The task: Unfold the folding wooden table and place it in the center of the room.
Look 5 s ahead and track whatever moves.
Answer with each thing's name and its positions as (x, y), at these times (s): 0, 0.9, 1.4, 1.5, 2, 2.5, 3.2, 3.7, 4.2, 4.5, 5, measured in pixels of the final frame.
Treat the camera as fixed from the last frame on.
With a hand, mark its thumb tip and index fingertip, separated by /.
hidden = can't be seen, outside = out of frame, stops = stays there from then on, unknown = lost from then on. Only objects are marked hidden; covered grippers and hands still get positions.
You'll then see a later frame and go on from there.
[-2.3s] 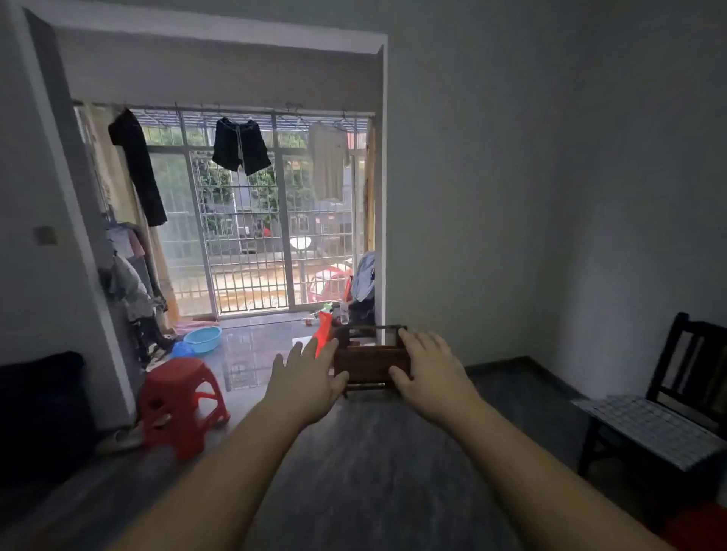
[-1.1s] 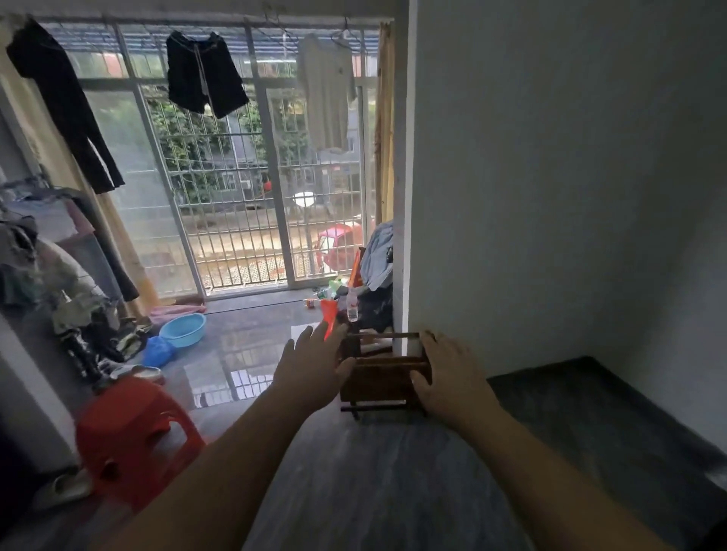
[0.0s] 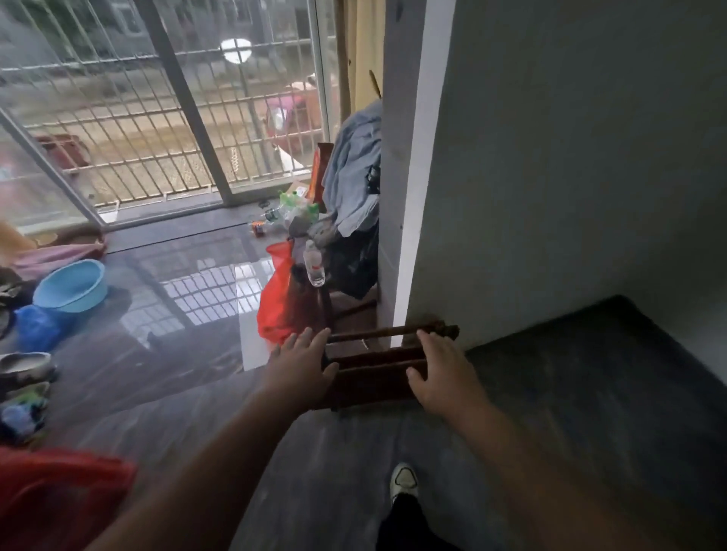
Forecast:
folding wooden table: (375, 373) (377, 367) (380, 376) (379, 381) (371, 395) (328, 439) outside outside outside hidden outside
left hand: (335, 363)/(327, 325) (354, 343)/(357, 346) (347, 342)/(354, 344) (346, 351)/(353, 352) (337, 358)/(345, 364) (293, 388)/(301, 396) outside outside unknown
right hand: (409, 366)/(422, 329) (379, 338)/(379, 330) (387, 354)/(394, 352) (387, 361)/(398, 361) (382, 372)/(394, 374) (347, 434)/(370, 438) outside unknown

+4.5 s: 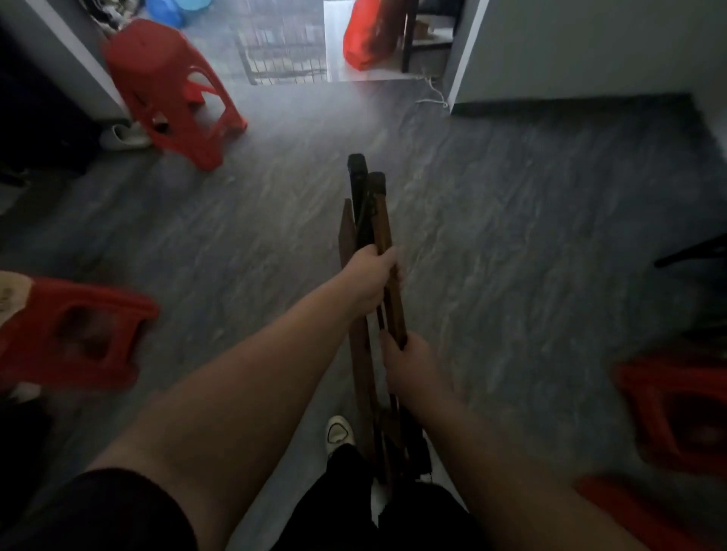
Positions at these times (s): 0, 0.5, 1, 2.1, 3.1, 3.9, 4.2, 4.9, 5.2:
folding wooden table: (378, 320) (372, 396) (359, 429) (362, 421) (362, 421) (362, 421) (362, 421) (367, 426) (369, 424)
left hand: (395, 253)/(397, 260) (380, 370)/(385, 373) (364, 401)/(365, 407) (338, 510)/(324, 468) outside outside outside/(341, 533) (356, 547)/(342, 520) outside/(331, 528)
right hand: (382, 334)/(382, 354) (370, 438)/(366, 452) (356, 463)/(357, 479) (404, 503)/(409, 465) outside outside outside/(396, 528) (401, 537)/(406, 509) (424, 541)/(425, 513)

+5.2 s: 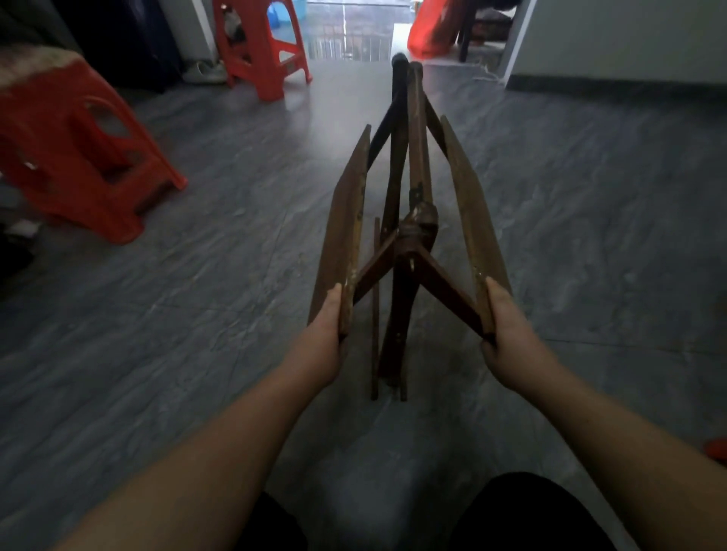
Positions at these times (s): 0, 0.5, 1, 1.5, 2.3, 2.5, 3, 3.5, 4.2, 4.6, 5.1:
folding wooden table: (407, 216) (399, 194) (393, 181) (410, 154) (451, 163) (468, 168) (475, 200) (480, 205) (475, 233) (475, 234) (474, 216)
left hand: (350, 336)/(339, 279) (291, 311)/(291, 251) (258, 279)/(282, 208) (279, 241)/(301, 163) (375, 253)/(386, 175) (392, 268)/(406, 192) (408, 307)/(431, 246) (444, 323)/(451, 260) (464, 338)/(455, 289) (468, 337)/(455, 285) (461, 336)/(454, 285)
right hand: (483, 337)/(489, 278) (514, 317)/(513, 248) (518, 281)/(500, 209) (552, 253)/(522, 174) (545, 248)/(529, 172) (552, 271)/(544, 196) (522, 319)/(532, 250) (523, 330)/(531, 261) (502, 346)/(511, 300) stops

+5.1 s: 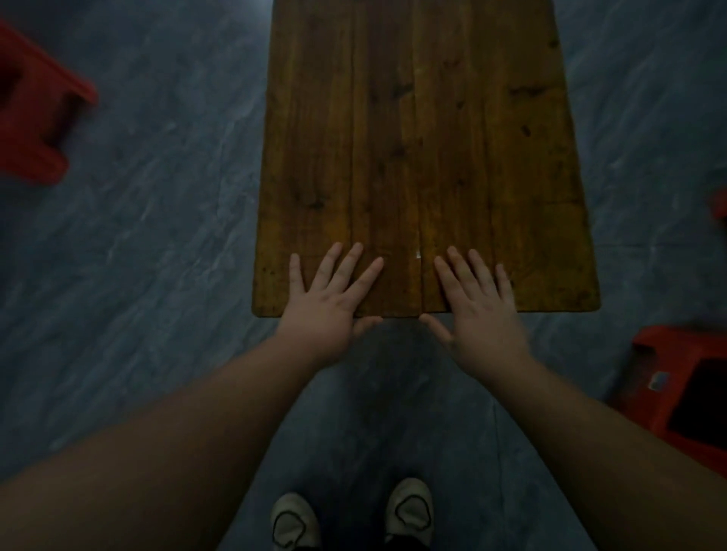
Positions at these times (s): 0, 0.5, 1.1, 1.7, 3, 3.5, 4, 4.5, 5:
folding wooden table: (418, 142) (415, 151) (416, 152) (412, 147) (405, 82) (405, 65) (404, 38) (407, 36) (409, 56)
left hand: (383, 309)/(378, 252) (383, 307)/(376, 250) (378, 319)/(387, 241) (367, 302)/(389, 219) (362, 211)/(380, 132) (364, 197)/(380, 117) (366, 155)/(381, 75) (376, 136)/(382, 60) (378, 60)/(371, 0)
right hand: (424, 312)/(443, 260) (448, 314)/(439, 259) (458, 313)/(447, 239) (476, 305)/(450, 226) (454, 209)/(438, 141) (453, 194)/(436, 125) (451, 147)/(435, 81) (447, 133)/(437, 67) (439, 46)/outside

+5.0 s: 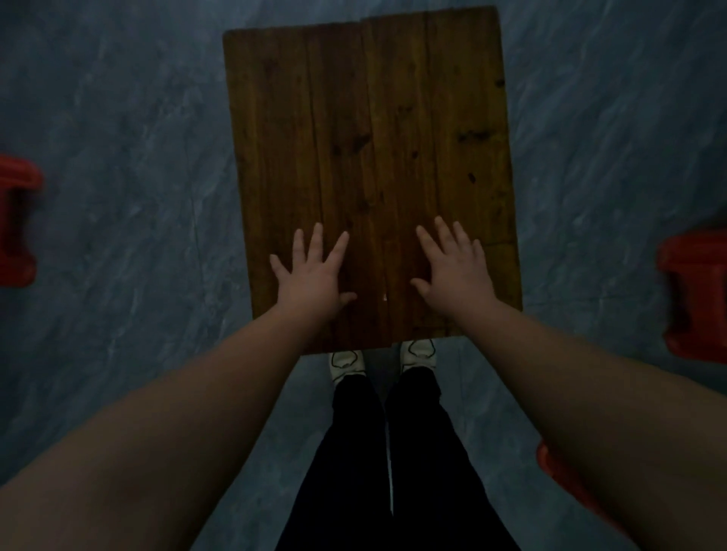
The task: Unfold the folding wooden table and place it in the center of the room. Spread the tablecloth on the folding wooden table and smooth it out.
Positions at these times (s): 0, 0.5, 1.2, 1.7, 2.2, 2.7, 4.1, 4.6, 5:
left hand: (356, 292)/(344, 227) (356, 278)/(338, 207) (327, 226)/(311, 180) unknown
right hand: (411, 275)/(423, 221) (410, 260)/(429, 201) (440, 226)/(455, 180) unknown

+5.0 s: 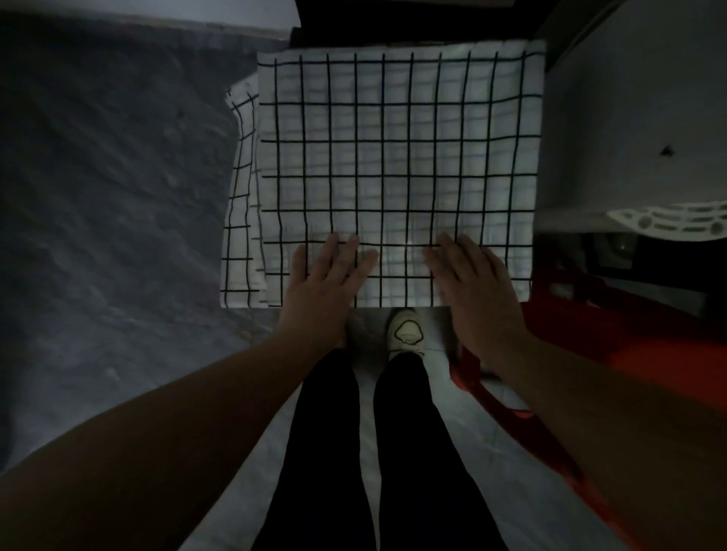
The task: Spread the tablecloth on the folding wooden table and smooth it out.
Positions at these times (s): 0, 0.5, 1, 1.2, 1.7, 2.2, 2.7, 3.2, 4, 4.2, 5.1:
white tablecloth with black grid: (389, 176) (386, 177) hidden hidden hidden hidden hidden outside outside outside outside
left hand: (344, 304)/(367, 246) (325, 272)/(333, 252) unknown
right hand: (446, 288)/(434, 244) (477, 268)/(452, 239) unknown

